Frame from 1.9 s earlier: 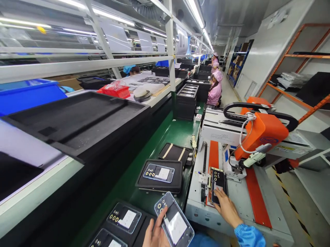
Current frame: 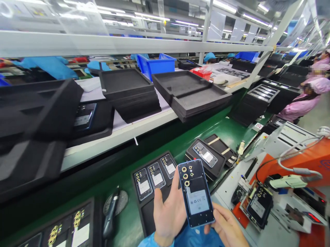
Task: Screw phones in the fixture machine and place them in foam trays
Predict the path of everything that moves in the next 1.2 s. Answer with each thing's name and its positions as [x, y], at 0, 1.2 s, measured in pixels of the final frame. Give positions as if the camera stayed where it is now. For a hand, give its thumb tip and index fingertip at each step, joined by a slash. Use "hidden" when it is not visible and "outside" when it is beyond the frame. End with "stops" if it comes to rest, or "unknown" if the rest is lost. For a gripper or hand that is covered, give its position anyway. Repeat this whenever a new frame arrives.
blue phone with exposed back: [195, 193] [159, 222]
left hand: [157, 185]/[180, 166] [156, 207]/[154, 209]
right hand: [214, 212]/[203, 203] [201, 209]/[195, 208]

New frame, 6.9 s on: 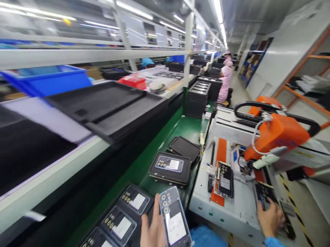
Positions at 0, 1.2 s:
blue phone with exposed back: [175, 220] [162, 215]
left hand: [145, 213]/[158, 195] [102, 237]/[135, 191]

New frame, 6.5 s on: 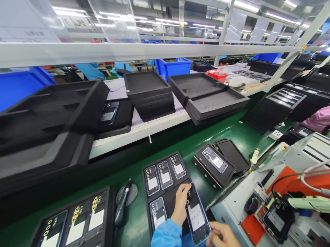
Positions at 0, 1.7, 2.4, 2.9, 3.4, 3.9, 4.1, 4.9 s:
blue phone with exposed back: [196, 214] [172, 205] [175, 204] [179, 204] stops
blue phone with exposed back: [214, 160] [225, 162] [187, 199] [193, 202] [199, 202] [247, 208] [242, 210] [230, 207]
small black foam tray: [214, 165] [221, 167] [239, 160] [250, 156] [236, 153] stops
left hand: [190, 185]/[190, 187] [183, 218]/[185, 211] [176, 179]/[188, 175] [184, 191]/[192, 195] [189, 196]/[189, 190] [207, 207]/[213, 187] [199, 200]/[213, 187] [192, 186]/[211, 184]

